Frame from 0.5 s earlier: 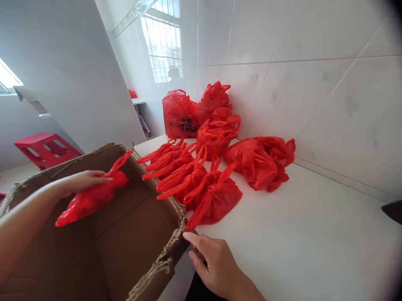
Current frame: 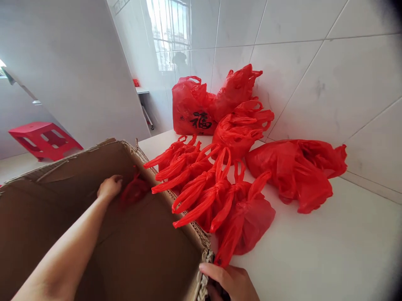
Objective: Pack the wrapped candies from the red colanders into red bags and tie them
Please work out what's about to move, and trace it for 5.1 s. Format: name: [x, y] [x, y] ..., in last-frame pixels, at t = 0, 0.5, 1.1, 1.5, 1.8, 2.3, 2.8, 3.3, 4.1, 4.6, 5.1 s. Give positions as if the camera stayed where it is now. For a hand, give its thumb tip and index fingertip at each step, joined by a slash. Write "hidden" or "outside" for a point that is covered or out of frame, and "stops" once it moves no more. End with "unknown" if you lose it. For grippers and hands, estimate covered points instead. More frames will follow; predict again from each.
small tied red bag: [249, 222] [249, 222] [212, 151] [118, 209] [137, 195] [135, 196] [135, 196] [135, 196] hidden hidden hidden
small tied red bag: [226, 209] [226, 209] [226, 209] [226, 209] [226, 209] [226, 209] [243, 209] [112, 166] [139, 195] stops
left hand: [128, 178]/[124, 177] [235, 187]/[226, 184] [195, 139]/[199, 140] [130, 190]/[131, 192] [139, 190]/[137, 189] [134, 157]/[130, 152] [243, 198]/[238, 194] [109, 134]/[118, 145] [137, 198]/[133, 194] unknown
right hand: [213, 288]/[200, 269] [213, 293]/[201, 269] [219, 295]/[204, 272] [215, 288]/[201, 272] unknown

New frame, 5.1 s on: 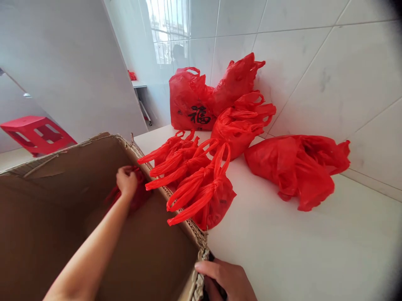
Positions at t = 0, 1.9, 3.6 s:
left hand: [134, 162]/[130, 158] [134, 168]/[131, 166] [131, 181]/[125, 178]

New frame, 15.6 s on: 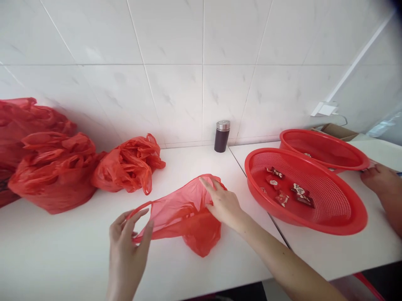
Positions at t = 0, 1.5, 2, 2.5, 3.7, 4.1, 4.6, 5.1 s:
thin red plastic bag: [192, 214] [182, 222] [193, 223] [213, 239] [212, 234] [207, 224] [211, 216] [212, 218]
red perforated colander: [301, 190] [301, 190] [301, 190] [301, 190] [213, 162] [206, 161] [212, 167] [218, 157]
left hand: [150, 223]/[147, 213] [143, 229]/[141, 215] [159, 221]/[162, 204] [181, 221]/[184, 202] [186, 199]/[185, 198] [182, 201]/[183, 195] [186, 203]/[188, 199] [186, 198]/[187, 192]
right hand: [211, 203]/[201, 178] [212, 217]/[208, 203] [224, 231]/[209, 219] [355, 216]/[362, 214] [249, 224]/[248, 219] [252, 200]/[248, 193] [256, 187]/[251, 185] unknown

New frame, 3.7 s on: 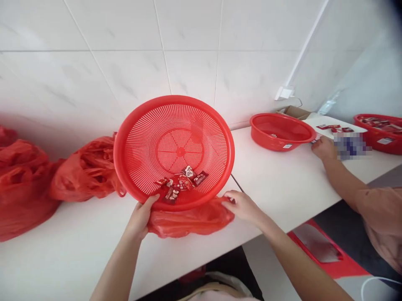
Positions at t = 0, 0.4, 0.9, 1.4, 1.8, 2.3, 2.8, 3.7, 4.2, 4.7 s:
thin red plastic bag: [190, 220] [185, 212] [187, 204] [188, 205] [202, 216] [178, 211] [181, 190] [150, 209] [139, 197] [151, 216]
red perforated colander: [176, 152] [172, 152] [179, 157] [183, 146] [229, 167] [242, 157] stops
left hand: [162, 193]/[162, 192] [157, 196]/[159, 190] [161, 197]/[164, 193] [159, 192]/[162, 186] [167, 207]/[164, 199] [113, 204]/[111, 205] [114, 170]/[106, 163] [138, 139]/[147, 155] [144, 176]/[148, 180] [140, 174]/[147, 177]
right hand: [223, 203]/[222, 200] [224, 182]/[221, 177] [225, 170]/[222, 169] unknown

